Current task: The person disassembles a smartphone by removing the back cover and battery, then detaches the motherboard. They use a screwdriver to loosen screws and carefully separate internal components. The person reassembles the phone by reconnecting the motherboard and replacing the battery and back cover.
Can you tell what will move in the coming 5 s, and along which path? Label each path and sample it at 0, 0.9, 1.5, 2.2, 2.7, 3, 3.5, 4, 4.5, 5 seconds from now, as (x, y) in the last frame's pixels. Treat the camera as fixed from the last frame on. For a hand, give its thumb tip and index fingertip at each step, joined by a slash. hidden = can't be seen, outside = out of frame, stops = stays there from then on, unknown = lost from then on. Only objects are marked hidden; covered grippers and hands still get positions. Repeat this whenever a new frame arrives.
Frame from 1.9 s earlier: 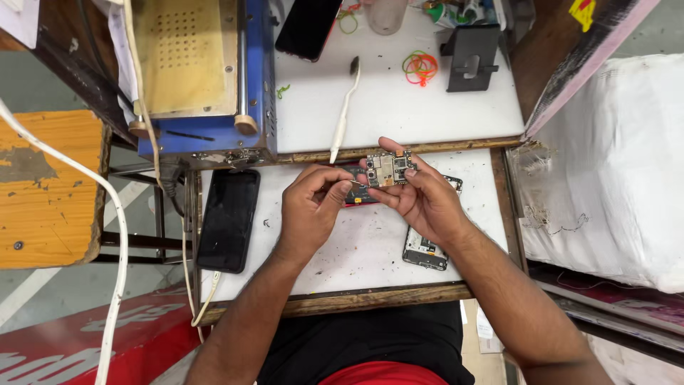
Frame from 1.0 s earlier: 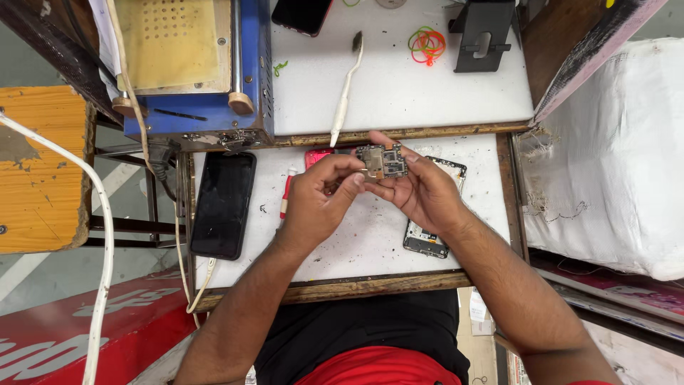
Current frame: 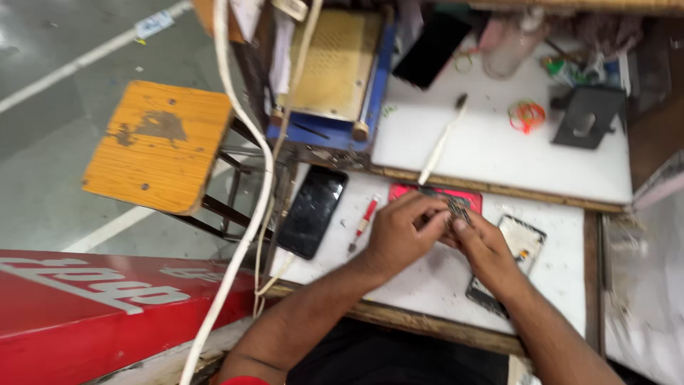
phone motherboard: (453, 210) (528, 253) (514, 287) (507, 296) (519, 285) (518, 282) (512, 286) (511, 301) (535, 280) (525, 284)
large metal shield plate: hidden hidden hidden hidden (453, 273) hidden hidden hidden (451, 284) (454, 293)
left hand: (445, 216)/(443, 206) (522, 262)/(519, 256) (505, 294)/(507, 287) (504, 301)/(501, 291) (501, 301)/(501, 286) (499, 291)/(502, 285) (494, 291)/(494, 293) (499, 303)/(498, 298) (431, 280)/(444, 268) (439, 286)/(446, 279)
right hand: (459, 221)/(437, 209) (535, 261)/(519, 258) (522, 290)/(510, 281) (506, 300)/(503, 288) (529, 281)/(523, 277) (529, 284)/(517, 277) (511, 301)/(520, 267) (489, 321)/(523, 280) (569, 286)/(526, 257) (550, 292)/(517, 260)

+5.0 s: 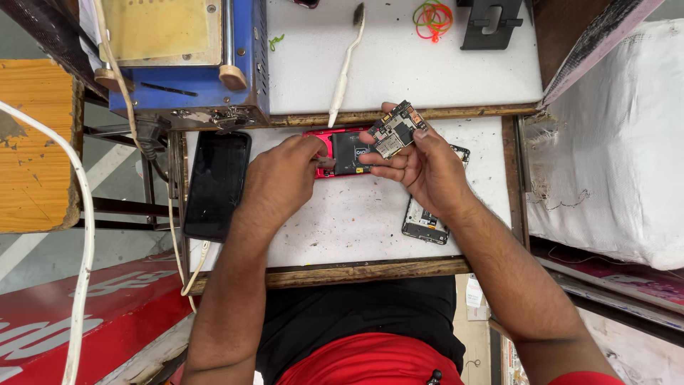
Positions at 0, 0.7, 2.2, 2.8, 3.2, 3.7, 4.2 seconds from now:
phone motherboard: (397, 129) (360, 152) (367, 159) (362, 159) (362, 155) (367, 156) (362, 162)
large metal shield plate: (325, 164) (354, 173) (355, 167) (358, 171) (359, 162) (365, 164) (358, 173)
left hand: (313, 163)/(319, 152) (349, 167)/(348, 151) (362, 176)/(353, 157) (348, 166)/(353, 161) (344, 161)/(351, 153) (349, 167)/(353, 153) (350, 171)/(350, 165)
right hand: (419, 127)/(386, 107) (371, 178)/(356, 149) (371, 164)/(370, 159) (371, 163)/(373, 169) (374, 163)/(371, 167) (384, 163)/(383, 165) (376, 171)/(377, 167)

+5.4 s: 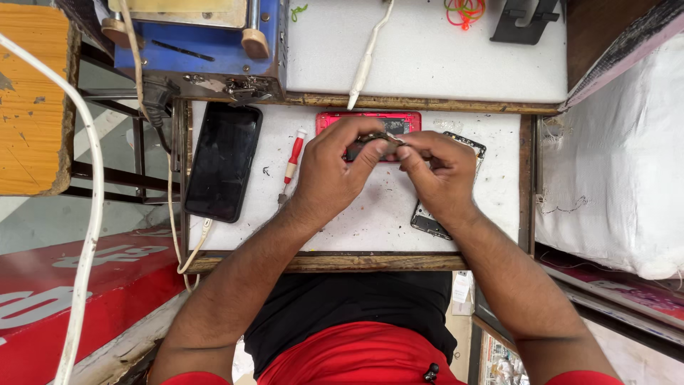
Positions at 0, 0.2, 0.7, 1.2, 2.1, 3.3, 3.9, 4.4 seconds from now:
phone motherboard: (378, 141) (384, 132) (396, 145) (414, 145) (406, 153) (412, 194) (428, 200) (430, 205)
phone display frame with flex cables: (432, 214) (432, 214) (432, 214) (432, 214) (432, 214) (430, 221) (422, 226) (421, 228)
small metal shield cover: hidden hidden (394, 141) hidden hidden hidden (422, 202) (423, 208)
left hand: (387, 145)/(382, 128) (369, 123)/(367, 103) (385, 157)/(380, 105) (372, 135)/(378, 119) (392, 160)/(389, 154) (394, 204)/(399, 177) (415, 202)/(419, 183) (415, 204)/(419, 191)
right hand: (402, 151)/(399, 140) (408, 143)/(408, 135) (408, 147)/(402, 131) (425, 141)/(425, 143) (495, 127)/(490, 125) (472, 161)/(419, 159) (466, 173)/(414, 159) (467, 177)/(415, 159)

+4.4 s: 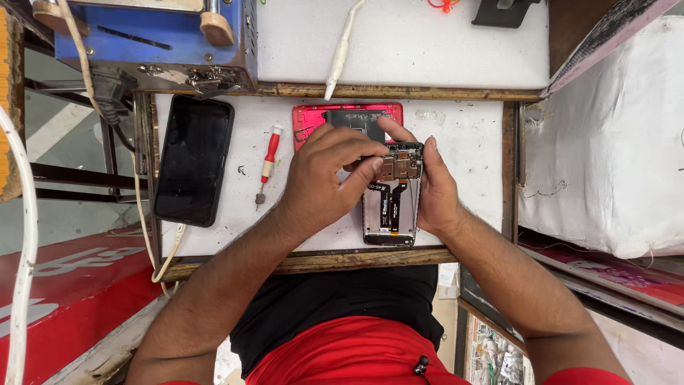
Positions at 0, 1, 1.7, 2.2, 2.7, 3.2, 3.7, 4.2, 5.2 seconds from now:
phone motherboard: (395, 165) (395, 165) (384, 142) (385, 137) (351, 105) (345, 102) (368, 120) (374, 128) (379, 133)
phone display frame with flex cables: (392, 195) (394, 196) (385, 178) (384, 174) (360, 148) (354, 143) (370, 159) (373, 167) (375, 186)
small metal shield cover: (388, 168) (388, 166) (375, 143) (373, 139) (342, 108) (336, 105) (360, 121) (364, 133) hidden
left hand: (380, 164)/(382, 150) (386, 167)/(382, 134) (381, 163)/(378, 114) (379, 162)/(368, 111) (354, 133)/(338, 86) (347, 128)/(328, 79) (368, 145)/(359, 93) (375, 150)/(373, 109) (380, 151)/(389, 137)
right hand: (435, 136)/(382, 121) (445, 138)/(382, 119) (393, 165)/(383, 134) (401, 157)/(385, 131) (397, 197)/(366, 139) (389, 172)/(369, 162) (399, 151)/(385, 157) (396, 156)/(388, 168) (392, 161)/(389, 174)

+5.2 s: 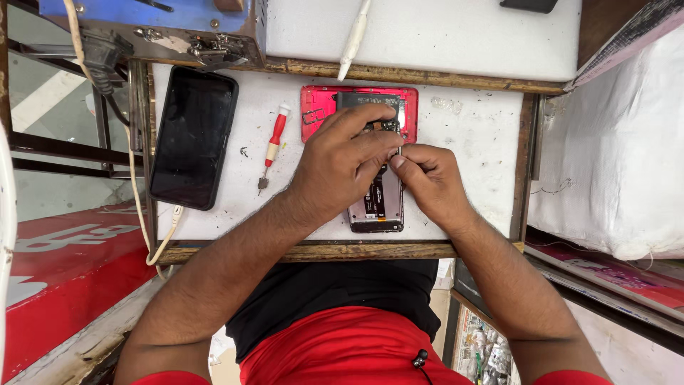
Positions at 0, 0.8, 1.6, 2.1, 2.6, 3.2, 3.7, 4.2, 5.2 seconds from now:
phone motherboard: (385, 132) (393, 133) (379, 142) (375, 145) (376, 152) (375, 151) (374, 151) (381, 155) (363, 148)
phone display frame with flex cables: (378, 189) (384, 189) (378, 184) (375, 187) (375, 194) (375, 190) (375, 190) (380, 194) (362, 172)
small metal shield cover: hidden hidden (368, 144) (364, 145) (366, 150) (367, 151) (366, 150) (371, 156) (350, 147)
left hand: (386, 152)/(396, 138) (391, 152)/(399, 137) (393, 153)/(396, 120) (389, 154)/(387, 125) (389, 159)/(394, 133) (391, 162)/(395, 135) (391, 163)/(392, 136) (396, 165)/(398, 137) (368, 157)/(373, 127)
right hand: (397, 162)/(392, 175) (405, 155)/(387, 158) (399, 156)/(393, 165) (393, 159)/(389, 165) (394, 168)/(389, 168) (392, 167)/(386, 157) (392, 168)/(384, 161) (399, 169)/(391, 167) (377, 159)/(371, 151)

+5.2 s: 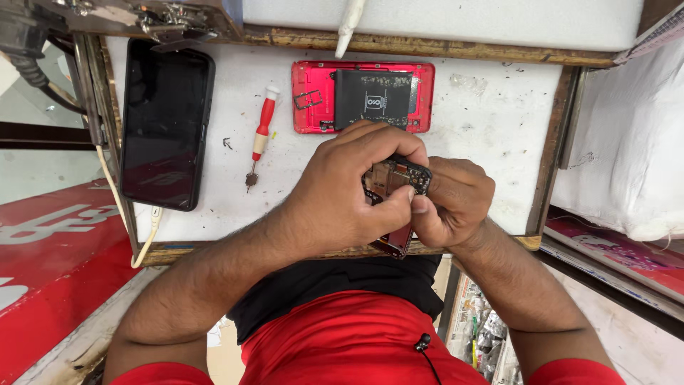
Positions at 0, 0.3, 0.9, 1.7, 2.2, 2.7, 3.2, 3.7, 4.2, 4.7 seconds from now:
phone motherboard: (397, 179) (394, 175) (395, 174) (390, 180) (389, 184) (389, 187) (383, 186) (381, 189) (379, 192) (379, 199)
phone display frame with flex cables: (395, 210) (393, 210) (392, 216) (386, 223) (385, 225) (387, 229) (383, 230) (380, 231) (378, 233) (378, 240)
small metal shield cover: (381, 178) (376, 174) (379, 173) (375, 177) (374, 182) (375, 185) (368, 185) (366, 188) (364, 192) (363, 199)
left hand: (405, 196)/(414, 160) (403, 192)/(410, 157) (408, 186)/(419, 155) (406, 197)/(412, 161) (407, 201)/(413, 165) (401, 203)/(412, 168) (391, 202)/(402, 169) (390, 205)/(399, 171) (386, 206)/(395, 176) (391, 211)/(394, 183)
right hand: (414, 192)/(404, 175) (413, 186)/(404, 163) (417, 190)/(406, 169) (410, 197)/(398, 175) (410, 200)/(398, 181) (410, 202)/(398, 183) (402, 201)/(392, 178) (401, 203)/(393, 184) (399, 206)/(389, 187) (400, 209)/(388, 185)

